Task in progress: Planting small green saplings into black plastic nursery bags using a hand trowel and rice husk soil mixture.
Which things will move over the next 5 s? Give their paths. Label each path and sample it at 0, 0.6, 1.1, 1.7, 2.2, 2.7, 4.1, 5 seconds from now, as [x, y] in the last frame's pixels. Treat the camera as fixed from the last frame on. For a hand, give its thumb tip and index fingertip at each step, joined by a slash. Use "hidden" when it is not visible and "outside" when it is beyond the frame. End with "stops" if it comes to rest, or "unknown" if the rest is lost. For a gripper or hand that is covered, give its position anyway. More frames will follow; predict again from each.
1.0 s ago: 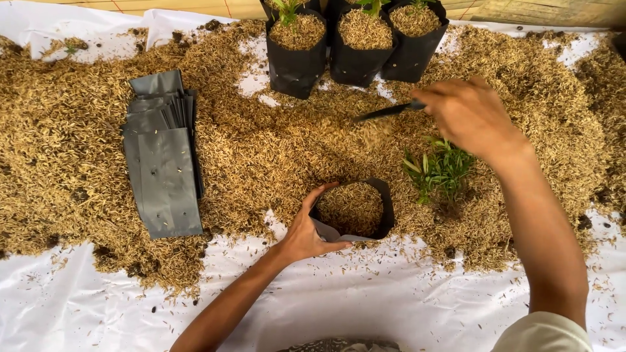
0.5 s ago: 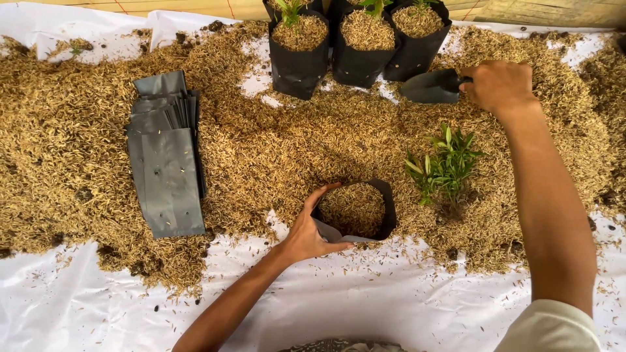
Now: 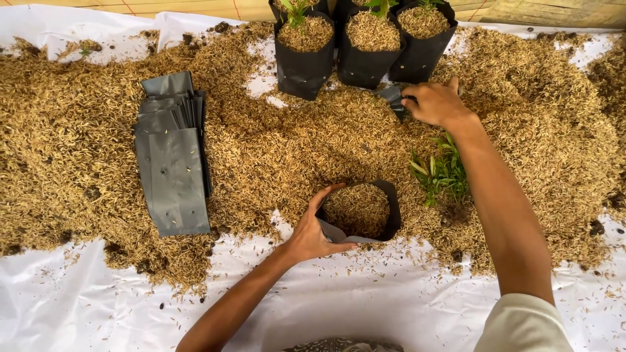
dark hand trowel: [399, 100] [416, 81] [409, 159] [406, 177] [464, 88] [410, 100] [405, 175] [411, 179]
right hand: [408, 103]/[404, 98] [437, 81]/[434, 84] [424, 152]/[416, 145] [410, 162]/[421, 147] [476, 81]/[483, 83] [421, 98]/[413, 94] [420, 177]/[415, 175] [430, 173]/[448, 171]

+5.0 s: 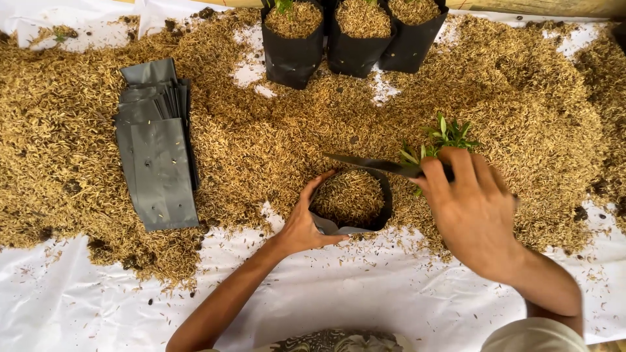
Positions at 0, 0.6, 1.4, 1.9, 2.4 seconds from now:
dark hand trowel: [399, 168] [382, 181] [359, 212] [372, 199] [374, 186]
right hand: [418, 162]/[435, 160] [375, 181]/[370, 175] [361, 212]/[360, 216] [378, 199]/[376, 204] [376, 184]/[376, 191]

